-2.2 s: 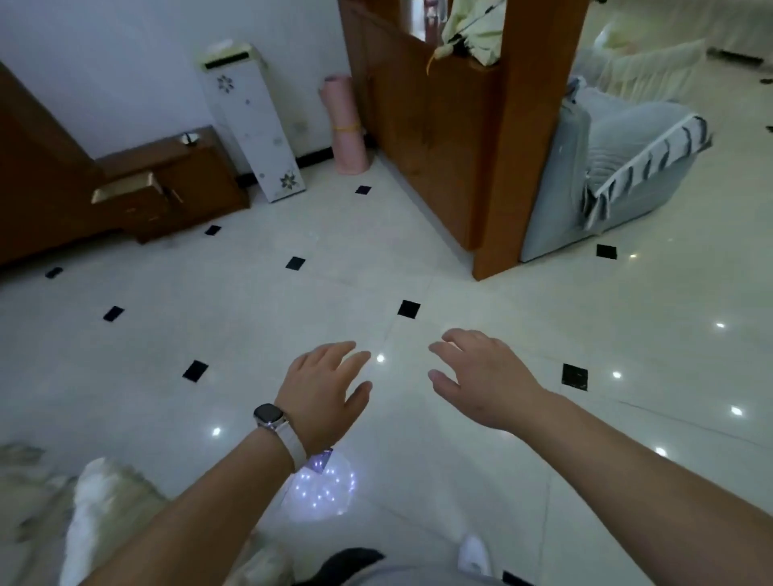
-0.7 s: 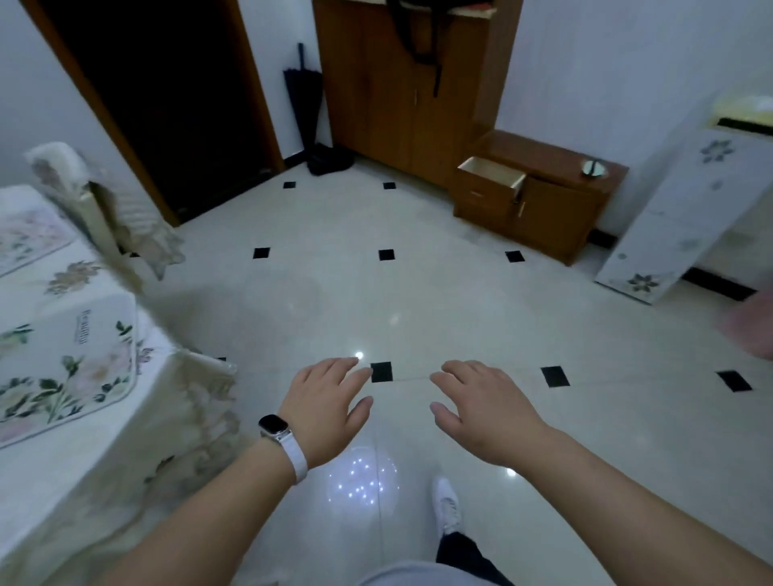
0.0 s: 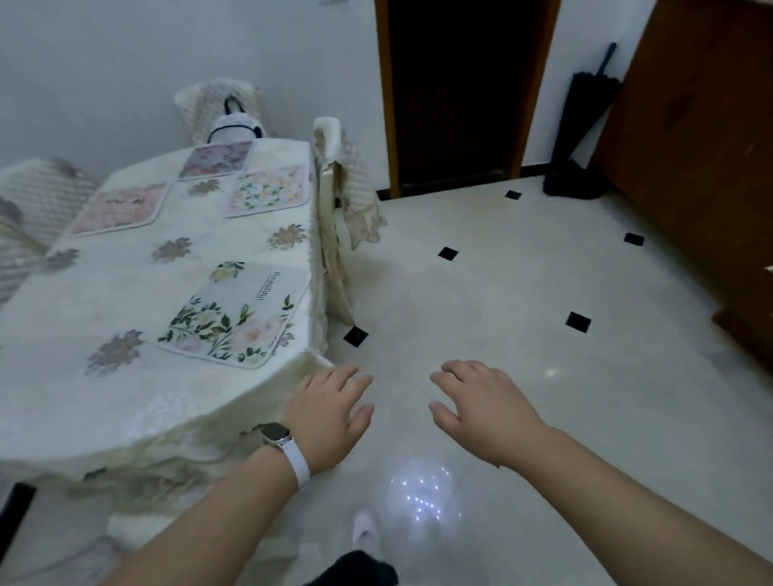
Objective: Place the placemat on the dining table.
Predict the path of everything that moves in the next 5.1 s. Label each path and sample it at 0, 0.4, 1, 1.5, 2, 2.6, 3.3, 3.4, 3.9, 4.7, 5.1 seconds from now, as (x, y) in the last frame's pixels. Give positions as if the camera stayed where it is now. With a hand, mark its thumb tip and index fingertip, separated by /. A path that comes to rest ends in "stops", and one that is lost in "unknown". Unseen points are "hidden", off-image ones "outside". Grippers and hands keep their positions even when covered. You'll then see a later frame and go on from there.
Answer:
white floral placemat with green leaves: (236, 312) (236, 312) (236, 312) (247, 305) (250, 309) (239, 308) (142, 347) (134, 351) (139, 355) (144, 365) (150, 364)
left hand: (366, 410)/(364, 386) (281, 331)/(280, 317) (204, 315)/(199, 309) (212, 330)/(204, 339) (221, 338)/(201, 354) (207, 349)/(207, 347) (103, 402)/(101, 400) (90, 410)/(88, 407) (85, 411)/(82, 411) (82, 368)/(65, 370) (78, 369)/(50, 375)
right hand: (432, 401)/(431, 376) (329, 304)/(332, 292) (254, 272)/(255, 269) (254, 264)/(254, 264) (255, 268)/(249, 262) (248, 266)/(236, 265) (154, 297)/(143, 294) (147, 303)/(136, 299) (152, 307)/(147, 303) (89, 363)/(70, 362) (88, 345)/(75, 341)

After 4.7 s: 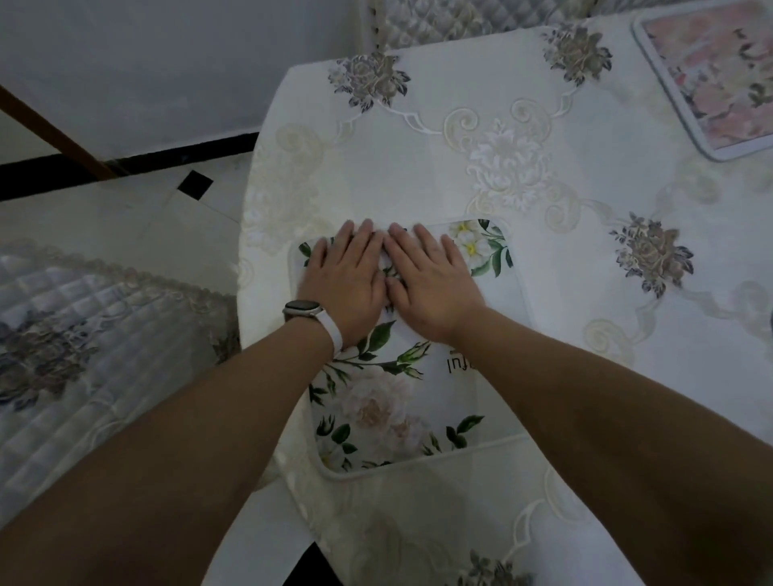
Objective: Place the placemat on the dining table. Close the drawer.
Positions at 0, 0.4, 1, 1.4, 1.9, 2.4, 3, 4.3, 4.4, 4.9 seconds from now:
left hand: (380, 271)/(376, 233) (377, 264)/(363, 221) (402, 357)/(389, 312) (408, 395)/(397, 347) (380, 433)/(348, 376) (393, 451)/(370, 392) (329, 453)/(319, 400) outside outside outside
right hand: (390, 275)/(389, 234) (421, 248)/(428, 209) (437, 352)/(442, 306) (424, 390)/(428, 342) (481, 403)/(506, 355) (461, 435)/(477, 383) (518, 454)/(525, 422) outside outside outside

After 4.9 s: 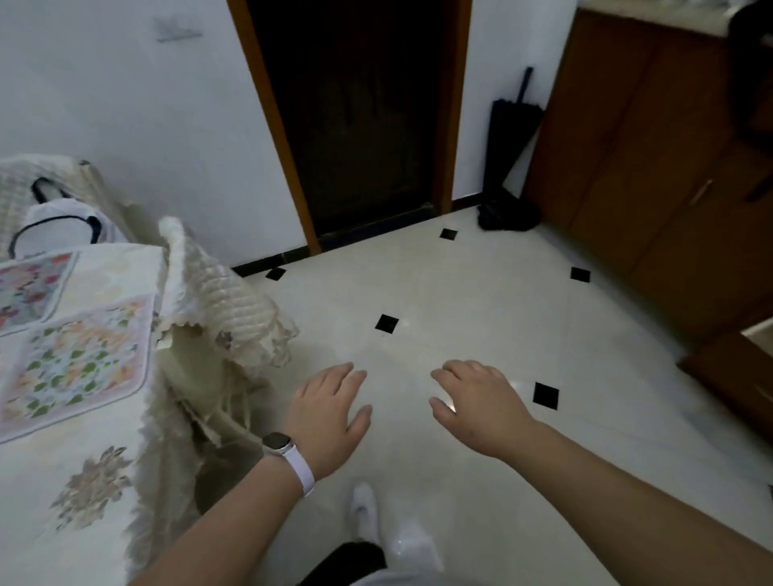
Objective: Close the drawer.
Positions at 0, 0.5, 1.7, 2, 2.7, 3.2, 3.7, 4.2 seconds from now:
wooden drawer with white sides: (761, 348) (761, 348) (761, 348) (761, 348) (761, 348) (761, 348) (761, 348) outside
left hand: (366, 411)/(360, 383) (394, 312)/(394, 294) (714, 262)/(730, 247) (754, 252)/(771, 240) outside outside outside outside
right hand: (432, 396)/(432, 373) (465, 324)/(475, 312) outside outside outside outside outside (769, 360)/outside

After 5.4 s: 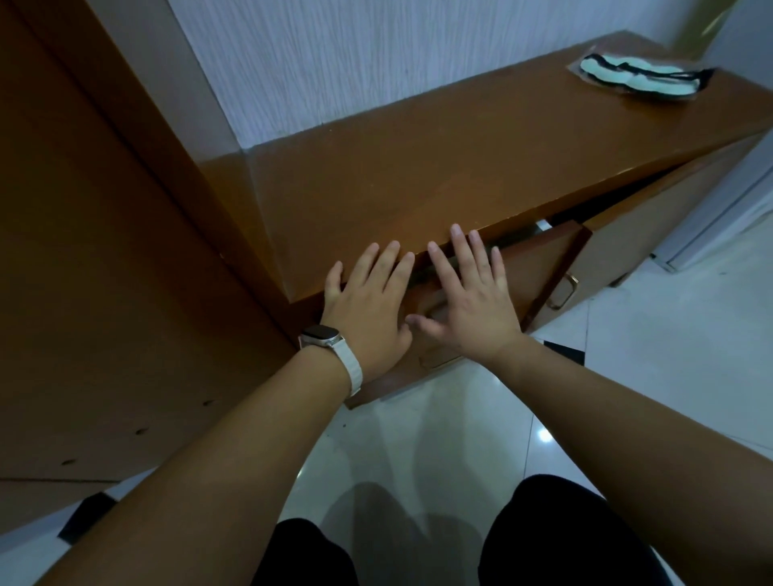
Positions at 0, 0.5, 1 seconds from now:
right hand: (410, 312)/(434, 239) (401, 294)/(428, 229) (419, 296)/(430, 226)

